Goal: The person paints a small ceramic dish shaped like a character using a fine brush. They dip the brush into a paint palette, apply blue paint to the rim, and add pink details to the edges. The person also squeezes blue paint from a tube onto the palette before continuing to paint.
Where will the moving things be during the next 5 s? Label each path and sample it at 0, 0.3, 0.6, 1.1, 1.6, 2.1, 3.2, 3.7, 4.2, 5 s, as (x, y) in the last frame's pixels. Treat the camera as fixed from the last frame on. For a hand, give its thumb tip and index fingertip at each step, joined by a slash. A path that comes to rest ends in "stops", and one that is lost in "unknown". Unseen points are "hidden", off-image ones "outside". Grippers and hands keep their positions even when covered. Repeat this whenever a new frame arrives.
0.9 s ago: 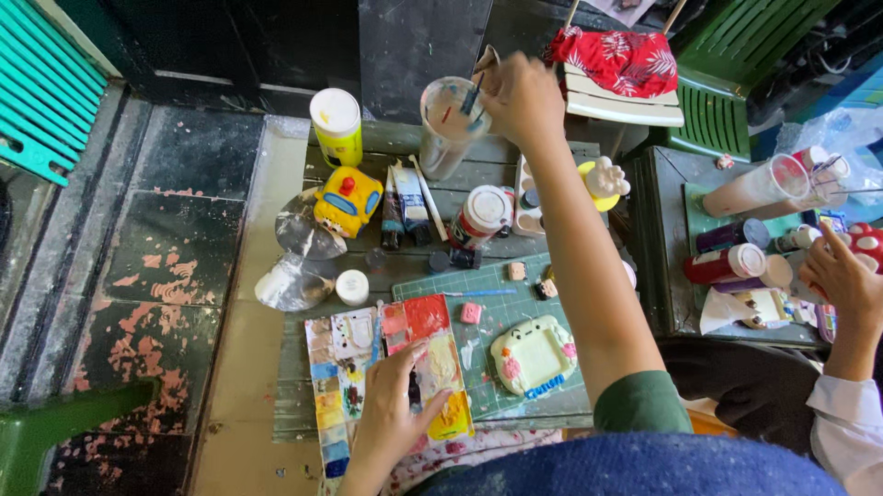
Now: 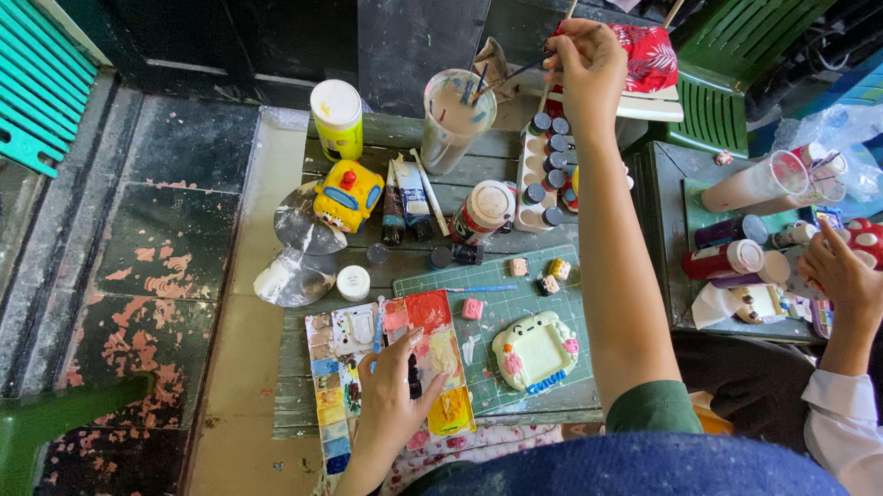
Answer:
thin dark-handled paintbrush: (527, 68) (609, 84) (601, 261) (594, 433) (598, 436) (594, 435) (612, 431) (586, 466) (597, 466) (618, 410)
left hand: (445, 377)/(415, 332) (472, 393)/(448, 345) (521, 424)/(498, 356) (530, 415)/(497, 357) (528, 415)/(492, 356) stops
right hand: (554, 10)/(562, 2) (626, 58)/(621, 68) (652, 350)/(649, 361) (581, 422)/(584, 422) (581, 423)/(585, 422) (580, 425)/(582, 423) (601, 420)/(604, 418) (569, 443)/(573, 444) (577, 436)/(581, 437) (601, 398)/(597, 397)

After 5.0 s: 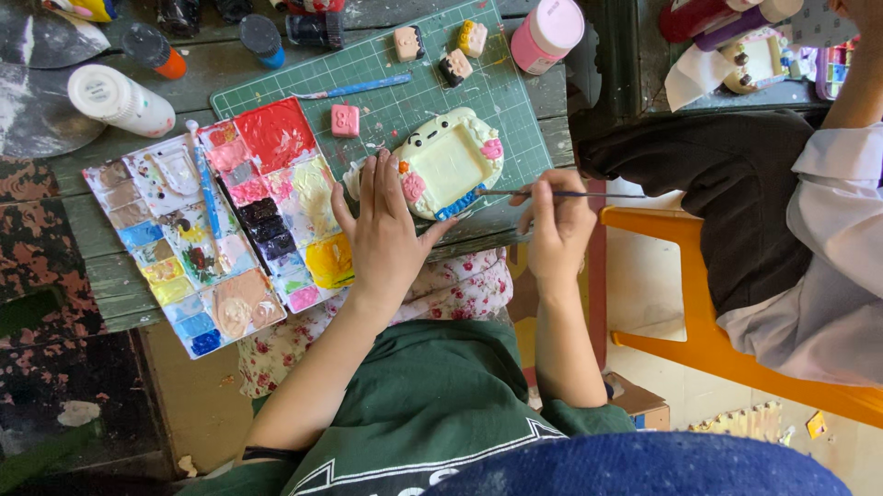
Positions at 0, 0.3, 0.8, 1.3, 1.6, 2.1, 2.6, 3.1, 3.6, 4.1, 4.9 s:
thin dark-handled paintbrush: (559, 194) (546, 189) (573, 177) (570, 218) (517, 248) (521, 247) (510, 248) (524, 246) (540, 237) (540, 252) (523, 278)
left hand: (450, 220)/(387, 157) (450, 220)/(389, 157) (451, 219)/(389, 156) (416, 225)/(382, 167) (417, 238)/(387, 178) (422, 233)/(378, 172) stops
right hand: (538, 183)/(533, 184) (526, 180)/(519, 181) (553, 169)/(547, 170) (557, 211)/(555, 212) (502, 243)/(502, 238) (509, 241)/(509, 237) (503, 241)/(503, 238) (505, 236)/(505, 231) (525, 228)/(523, 224) (530, 238)/(533, 231) (512, 252)/(511, 249)

